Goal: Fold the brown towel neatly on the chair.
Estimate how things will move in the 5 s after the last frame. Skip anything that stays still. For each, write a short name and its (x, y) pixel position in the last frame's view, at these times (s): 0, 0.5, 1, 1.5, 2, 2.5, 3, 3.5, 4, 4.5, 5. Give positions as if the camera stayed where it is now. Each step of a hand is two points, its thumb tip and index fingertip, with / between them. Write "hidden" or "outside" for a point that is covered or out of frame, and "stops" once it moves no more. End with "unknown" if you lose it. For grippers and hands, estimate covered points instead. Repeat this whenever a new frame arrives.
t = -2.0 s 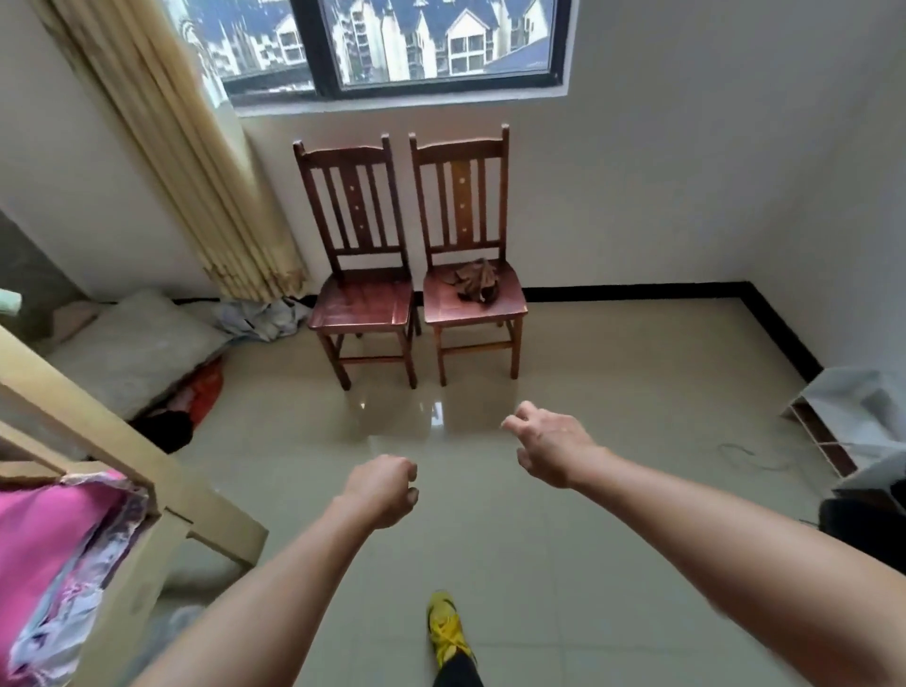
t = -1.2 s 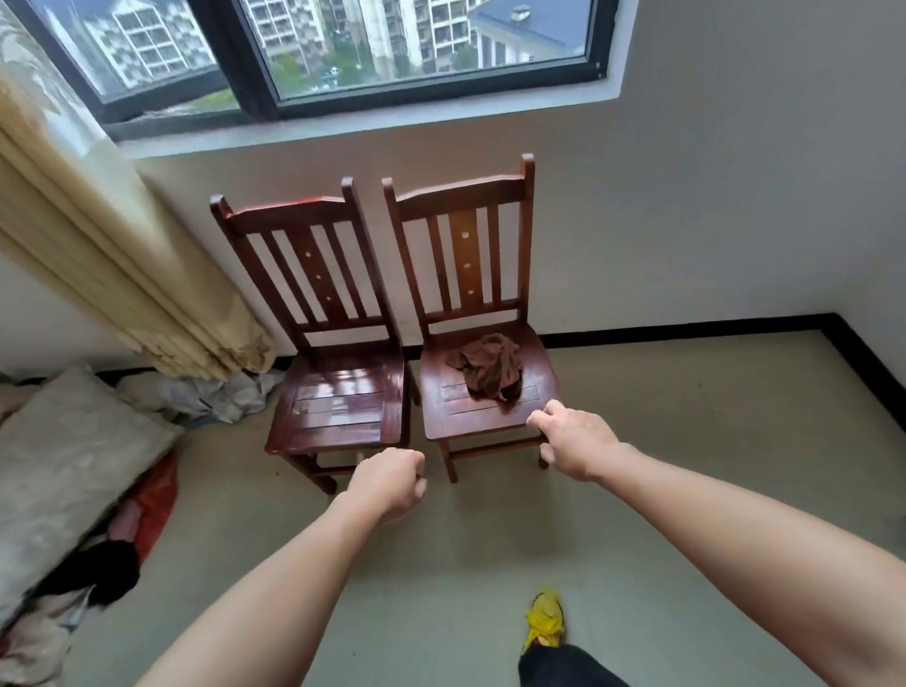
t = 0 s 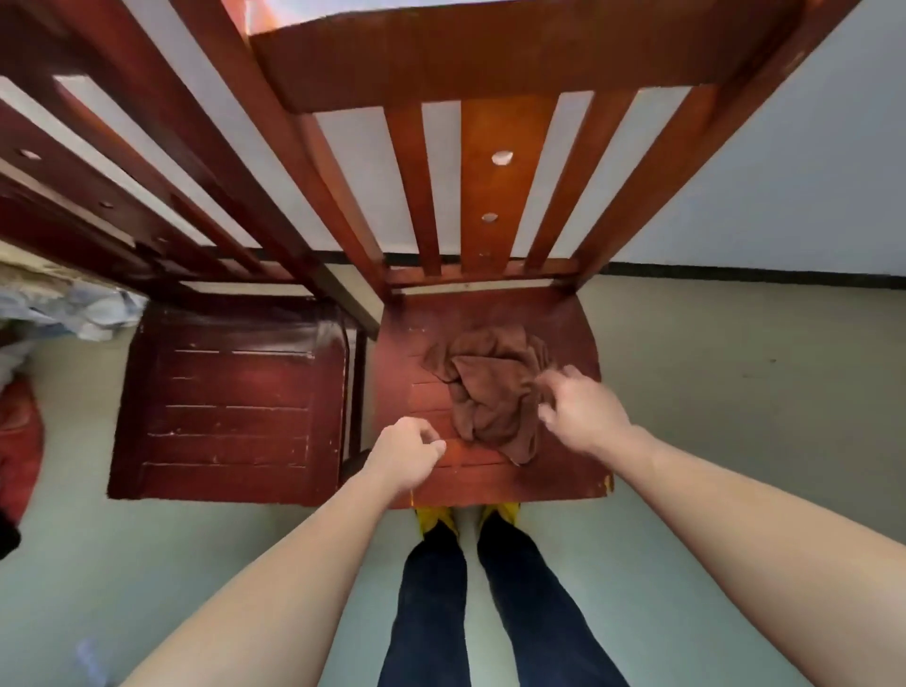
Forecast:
brown towel: (491, 387) (503, 399) (451, 399) (471, 403) (467, 431) (469, 430) (416, 383) (311, 396) (326, 391) (319, 397) (284, 418)
left hand: (440, 444)/(441, 449) (476, 370)/(475, 368) (360, 412)/(362, 393) (393, 433)/(396, 437) (405, 426)/(399, 423) (409, 442)/(394, 442) (292, 369)/(288, 349) (167, 386)/(149, 368) (258, 407)/(239, 412) (225, 405)/(215, 409) (186, 459)/(179, 458)
right hand: (540, 404)/(537, 380) (538, 413)/(545, 413) (495, 382)/(515, 344) (537, 378)/(536, 377) (489, 413)/(493, 412) (493, 402)/(499, 404) (431, 323)/(436, 322) (339, 325)/(341, 308) (412, 417)/(431, 369) (399, 427)/(416, 418) (208, 363)/(210, 347)

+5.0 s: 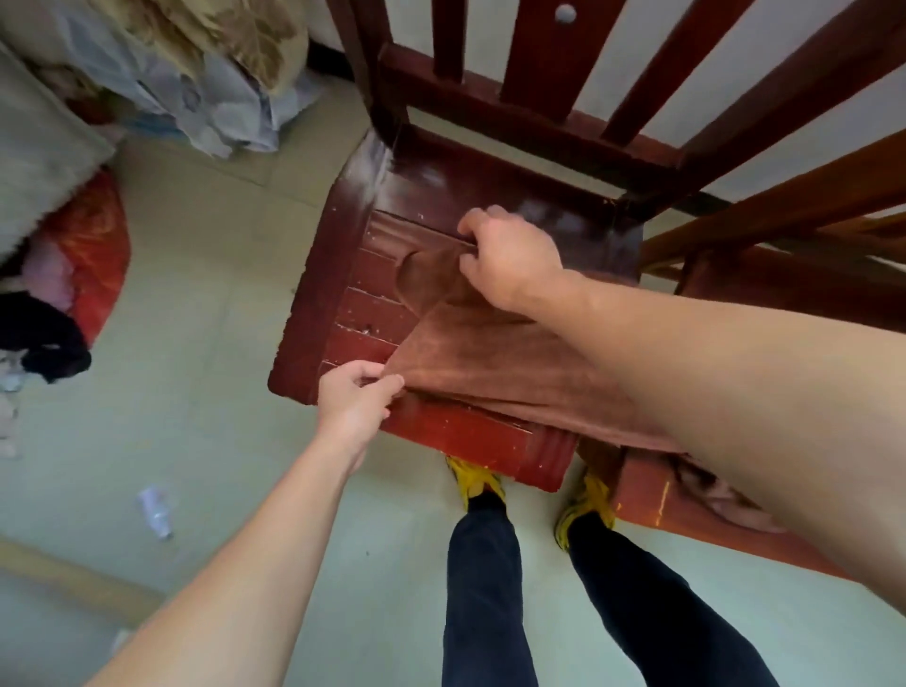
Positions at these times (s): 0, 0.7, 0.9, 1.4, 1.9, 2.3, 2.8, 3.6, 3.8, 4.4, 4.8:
brown towel: (545, 368) (542, 326) (541, 326) (534, 343) (572, 349) (599, 356) (579, 410) (646, 351) (620, 351) (620, 351) (604, 368)
left hand: (400, 380)/(395, 377) (333, 315)/(320, 328) (330, 347)/(312, 330) (603, 432)/(612, 421) (695, 385)/(684, 377) (719, 469)/(721, 456) (675, 361)/(665, 350) (712, 230)/(710, 205) (648, 303)/(647, 298) (461, 332)/(450, 323) (411, 182)/(405, 150)
right hand: (467, 257)/(465, 231) (469, 181)/(494, 165) (542, 289)/(552, 263) (791, 457)/(852, 449) (896, 391)/outside (896, 467)/(900, 469) (820, 359)/(831, 337) outside (839, 392)/(841, 372) (688, 379)/(683, 375) (539, 302)/(533, 265)

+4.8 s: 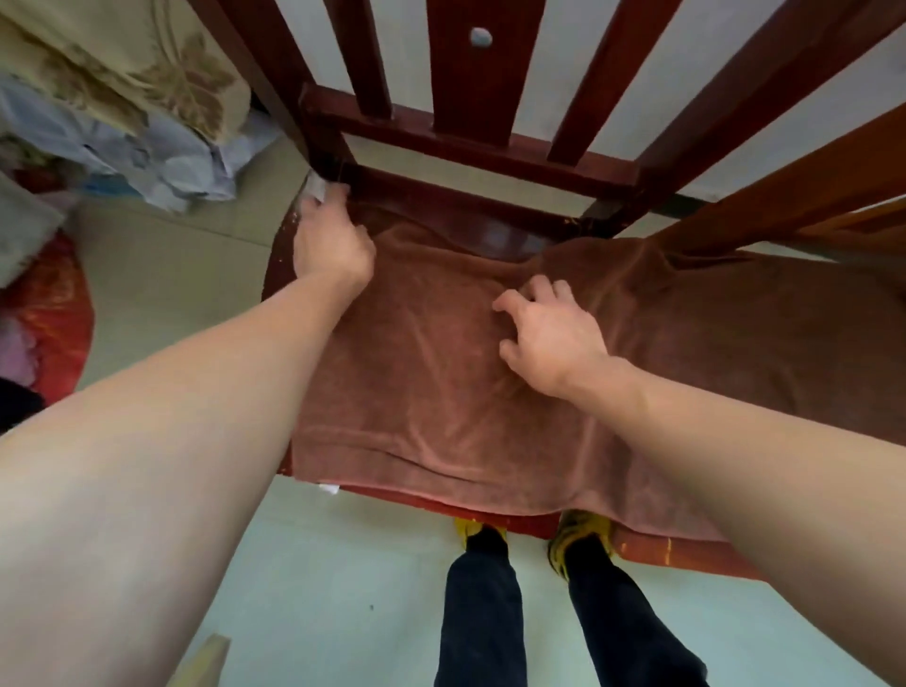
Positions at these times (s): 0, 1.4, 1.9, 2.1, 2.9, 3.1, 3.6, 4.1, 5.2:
brown towel: (587, 397) (572, 375) (633, 402) (658, 413) (695, 422) (694, 417) (691, 414) (696, 416) (705, 452)
left hand: (354, 225)/(345, 193) (519, 449)/(517, 421) (730, 554)/(722, 520) (726, 544)/(721, 516) (765, 512)/(746, 493) (763, 518)/(740, 489) (893, 560)/(882, 551) outside outside
right hand: (506, 337)/(496, 297) (677, 499)/(674, 477) (904, 506)/outside (885, 509)/(865, 492) outside outside outside outside outside

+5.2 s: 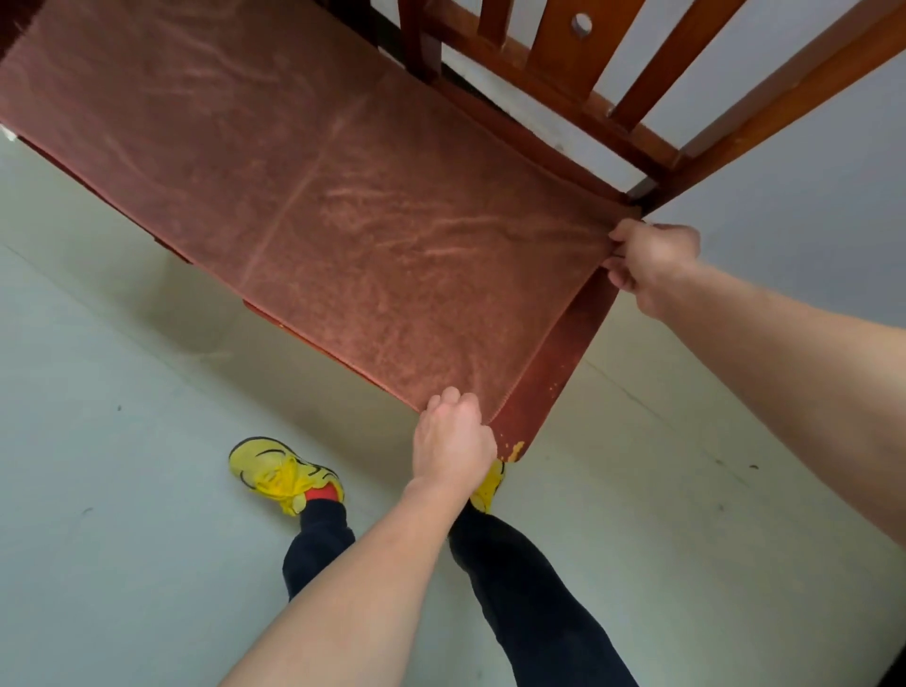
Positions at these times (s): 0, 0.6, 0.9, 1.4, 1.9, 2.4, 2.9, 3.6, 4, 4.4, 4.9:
brown towel: (311, 191) (222, 102) (155, 90) (101, 46) (146, 56) (157, 79) (150, 62) (158, 63) (172, 72) (155, 49) (147, 48)
left hand: (469, 422)/(476, 415) (205, 312)/(208, 318) outside outside outside outside outside (153, 208)/(131, 219) (196, 266)/(200, 281) (192, 229)/(184, 236) (155, 217)/(125, 201)
right hand: (614, 231)/(619, 232) outside outside outside outside outside outside (350, 54)/(372, 41) (326, 53)/(345, 59) outside outside

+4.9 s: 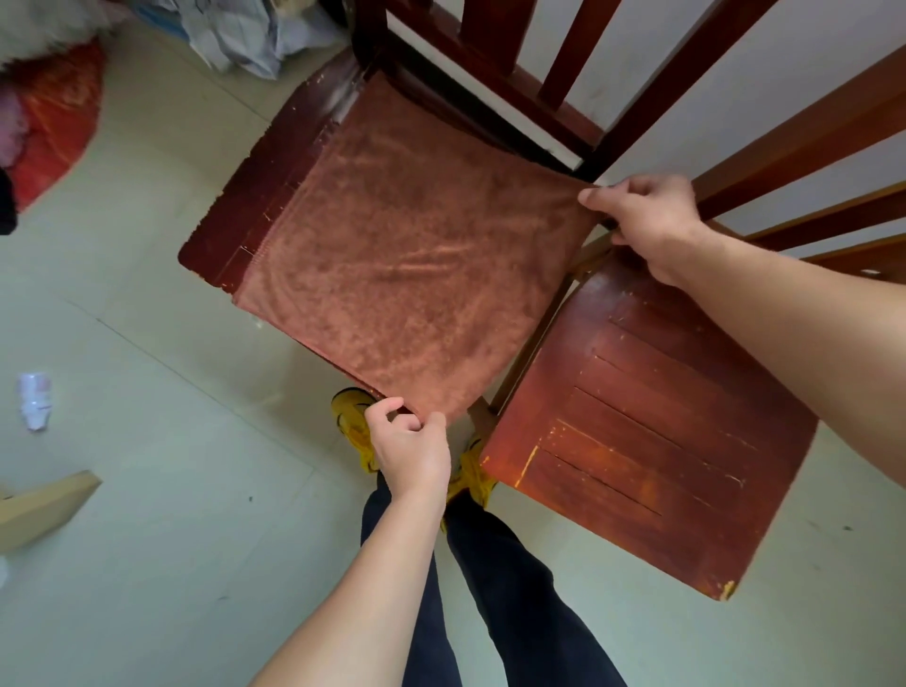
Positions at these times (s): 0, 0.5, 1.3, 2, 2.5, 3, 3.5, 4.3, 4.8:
brown towel: (413, 252) (426, 261) (433, 282) (376, 229) (374, 230) (403, 239) (377, 276) (379, 257) (392, 262)
left hand: (434, 415)/(404, 399) (416, 418)/(413, 390) (418, 469)/(417, 451) (258, 328)/(252, 325) (302, 272)/(306, 265) (300, 282)/(280, 274) (279, 335)/(265, 337) (329, 178)/(339, 187) (350, 199)/(371, 175)
right hand: (580, 188)/(605, 204) (586, 154)/(610, 197) (611, 207)/(624, 210) (453, 58)/(453, 60) (385, 141)/(380, 135) (436, 273)/(471, 283) (364, 384)/(370, 393) (455, 220)/(452, 226) (457, 244)/(462, 237)

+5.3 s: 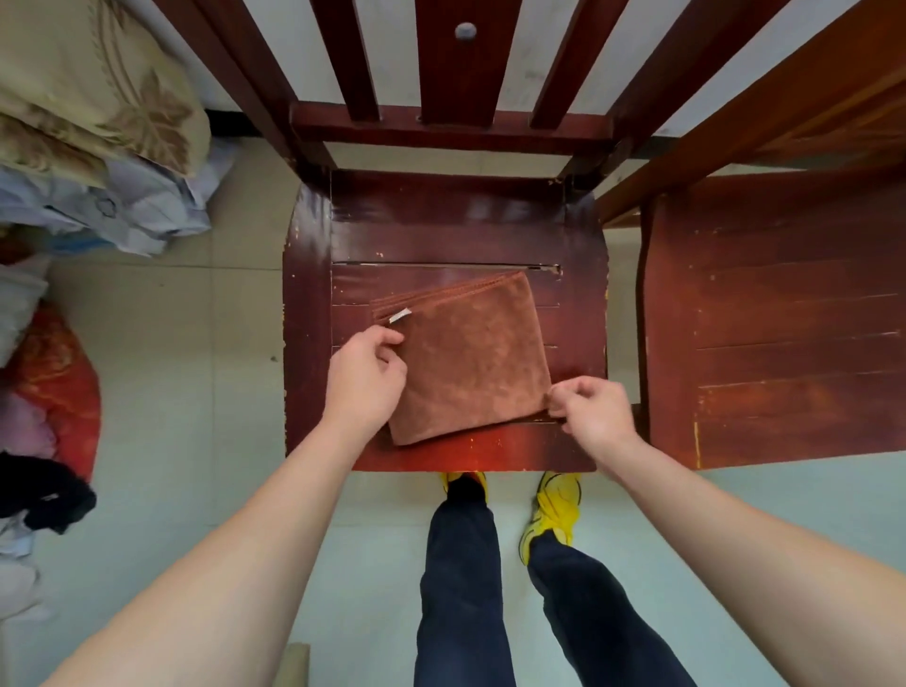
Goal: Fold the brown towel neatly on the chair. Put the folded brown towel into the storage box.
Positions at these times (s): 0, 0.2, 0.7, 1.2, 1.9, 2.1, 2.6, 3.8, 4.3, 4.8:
brown towel: (467, 357) (466, 352) (462, 354) (429, 368) (443, 371) (459, 371) (466, 391) outside hidden hidden
left hand: (390, 358)/(403, 342) (450, 406)/(450, 345) (376, 373)/(367, 345) (347, 304)/(356, 310) (390, 353)/(387, 326) (419, 345)/(416, 325) (430, 357)/(446, 327) outside unknown
right hand: (554, 392)/(548, 397) (510, 352)/(538, 340) (502, 350)/(523, 320) (438, 422)/(427, 404) (459, 462)/(456, 457) (465, 424)/(473, 437) (480, 405)/(505, 360) outside unknown

